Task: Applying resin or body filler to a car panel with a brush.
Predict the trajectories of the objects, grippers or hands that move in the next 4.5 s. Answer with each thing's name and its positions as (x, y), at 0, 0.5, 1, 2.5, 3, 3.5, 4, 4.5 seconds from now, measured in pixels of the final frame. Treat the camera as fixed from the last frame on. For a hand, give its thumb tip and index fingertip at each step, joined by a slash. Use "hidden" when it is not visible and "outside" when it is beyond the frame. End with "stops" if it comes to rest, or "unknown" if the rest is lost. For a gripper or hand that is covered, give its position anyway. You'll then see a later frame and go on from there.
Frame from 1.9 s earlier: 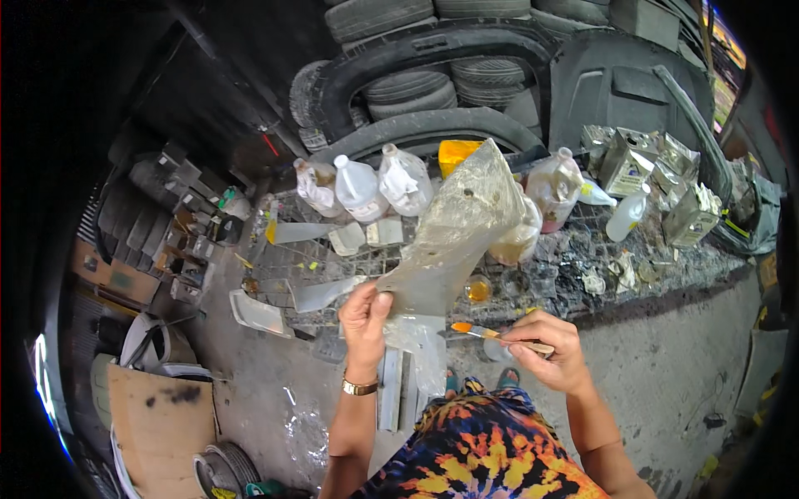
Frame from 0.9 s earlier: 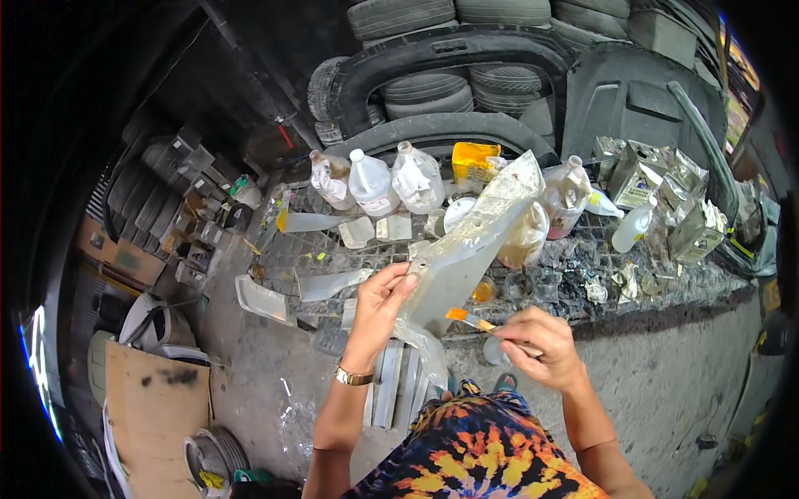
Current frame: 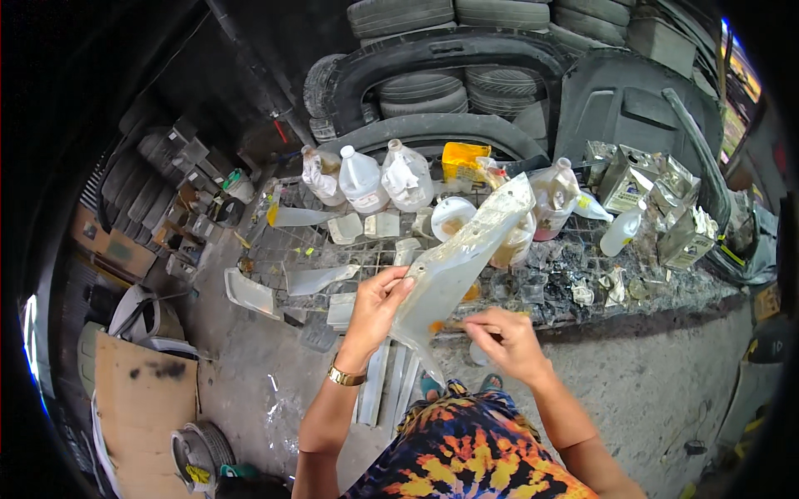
orange-bristled paintbrush: (464, 327) (452, 342) (451, 337) (437, 335) (435, 341) (451, 323) (473, 310) (495, 304)
curved gray fiberglass panel with cream edge: (456, 264) (457, 268) (457, 267) (463, 280) (463, 281) (463, 285) stops
left hand: (412, 281)/(417, 273) (417, 281)/(423, 272) (419, 281)/(423, 272) (425, 293)/(428, 281) (423, 294)/(428, 284) (424, 298)/(429, 286) (426, 298)/(429, 288) (420, 301)/(421, 291)
right hand: (472, 330)/(470, 323) (457, 345)/(454, 337) (459, 341)/(456, 333) (443, 340)/(441, 331) (437, 343)/(434, 334) (457, 325)/(457, 318) (480, 314)/(481, 306) (507, 303)/(506, 299)

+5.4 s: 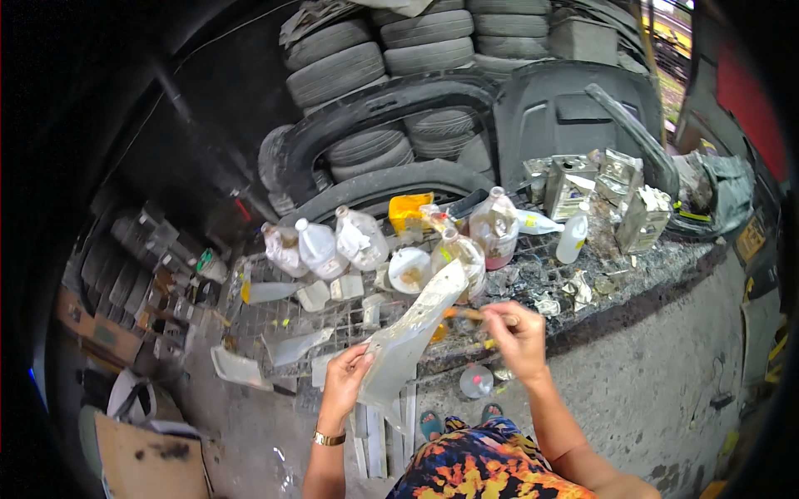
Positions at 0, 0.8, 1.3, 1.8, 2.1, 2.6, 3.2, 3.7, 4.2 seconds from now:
orange-bristled paintbrush: (477, 314) (504, 304) (462, 291) (458, 289) (454, 290) (459, 304) (449, 330) (448, 333) (466, 329)
curved gray fiberglass panel with cream edge: (407, 337) (219, 339) (267, 318) (270, 318) (272, 323) (261, 322) stops
left hand: (372, 357)/(373, 347) (224, 357)/(224, 353) (269, 327)/(268, 328) (274, 328)/(272, 328) (279, 331)/(277, 333) (272, 343)/(275, 349) (288, 364)/(291, 368) (285, 359)/(289, 360) (264, 367)/(266, 367)
right hand: (488, 316)/(485, 314) (522, 293)/(518, 296) (477, 284)/(478, 284) (467, 283)/(471, 284) (461, 286)/(465, 286) (470, 303)/(474, 302) (460, 334)/(461, 334) (456, 336)/(457, 334) (469, 335)/(470, 331)

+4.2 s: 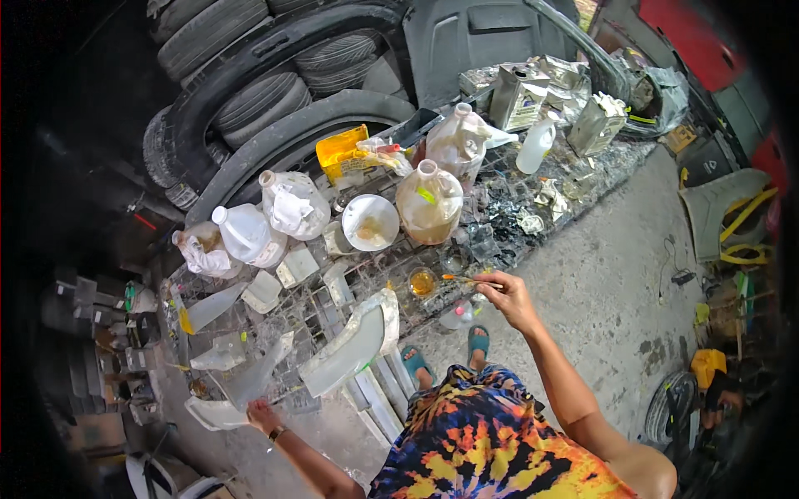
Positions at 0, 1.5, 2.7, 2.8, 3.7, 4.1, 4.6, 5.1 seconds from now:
orange-bristled paintbrush: (472, 281) (457, 259) (433, 394) (428, 394) (454, 425) (428, 385) (440, 402) (447, 413)
tapered gray fiberglass panel with holes: (257, 374) (390, 431) (437, 414) (436, 414) (428, 414) stops
left hand: (248, 402)/(249, 400) (349, 440)/(341, 432) (371, 404)/(365, 391) (371, 405)/(365, 392) (365, 404)/(359, 389) (367, 405)/(359, 387) (367, 400)/(358, 379) (370, 401)/(361, 381)
right hand: (479, 287)/(475, 281) (472, 255)/(468, 259) (443, 403)/(438, 398) (435, 403)/(432, 397) (457, 428)/(452, 421) (435, 394)/(433, 385) (456, 414)/(454, 406) (459, 426)/(459, 418)

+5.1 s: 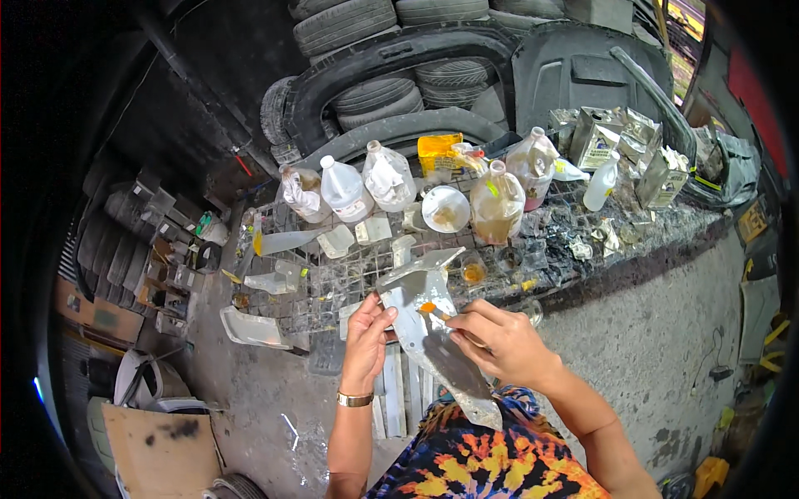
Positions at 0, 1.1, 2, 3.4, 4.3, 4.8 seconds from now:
orange-bristled paintbrush: (451, 321) (463, 299) (465, 277) (472, 298) (497, 284) (521, 245)
tapered gray fiberglass panel with holes: (437, 339) (426, 345) (431, 344) (435, 345) (449, 332) (459, 321)
left hand: (393, 308)/(394, 292) (384, 311)/(387, 293) (392, 310)/(392, 292) (401, 305)/(402, 283) (413, 295)/(415, 273) (425, 287)/(425, 265)
right hand: (457, 341)/(459, 329) (468, 314)/(466, 304) (480, 267)/(470, 268) (473, 309)/(472, 301) (500, 276)/(497, 282) (532, 232)/(524, 238)

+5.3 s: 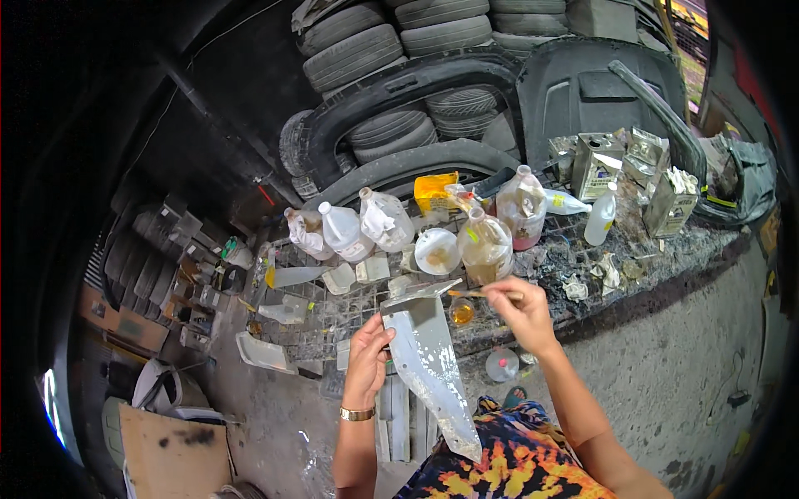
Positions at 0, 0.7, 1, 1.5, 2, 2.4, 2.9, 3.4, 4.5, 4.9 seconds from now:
orange-bristled paintbrush: (483, 294) (486, 379) (504, 322) (471, 314) (471, 319) (491, 290) (456, 295) (428, 313) (409, 364) (400, 349)
tapered gray fiberglass panel with holes: (428, 362) (418, 350) (400, 358) (378, 372) (378, 350) (383, 333) (401, 328) (398, 333) (389, 334) (389, 335)
left hand: (393, 330)/(395, 310) (384, 325)/(386, 308) (363, 342)/(366, 331) (340, 367)/(346, 362) (342, 351)/(344, 341) (345, 321)/(346, 316) (367, 301)/(369, 292) (367, 298)/(368, 288) (358, 297)/(362, 286) (360, 296)/(367, 285)
right hand: (491, 292)/(486, 291) (492, 380)/(487, 373) (505, 323)/(503, 317) (470, 320)/(470, 316) (469, 321)/(472, 318) (509, 284)/(503, 290) (475, 287)/(467, 289) (435, 325)/(431, 315) (428, 387)/(420, 377) (420, 373)/(413, 362)

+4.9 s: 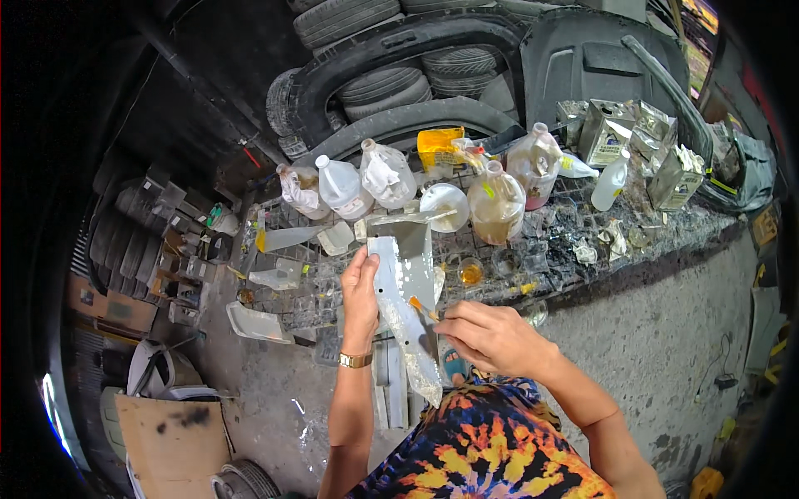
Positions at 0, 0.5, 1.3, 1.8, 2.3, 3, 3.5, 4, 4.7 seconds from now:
orange-bristled paintbrush: (432, 316) (441, 340) (451, 366) (460, 313) (464, 252) (458, 277) (468, 233) (462, 264) (452, 314)
tapered gray fiberglass panel with holes: (407, 299) (394, 287) (384, 279) (393, 286) (402, 294) (405, 288) (411, 296) (409, 291) (406, 291)
left hand: (374, 257)/(380, 244) (358, 250)/(362, 237) (342, 244)/(342, 231) (356, 247)/(362, 232) (367, 255)/(373, 242) (372, 246)/(378, 233) stops
right hand: (455, 342)/(449, 331) (460, 362)/(457, 352) (473, 385)/(472, 376) (463, 308)/(461, 311) (466, 265)/(468, 254) (463, 291)/(462, 281) (479, 226)/(473, 231) (466, 276)/(466, 265) (458, 325)/(456, 316)

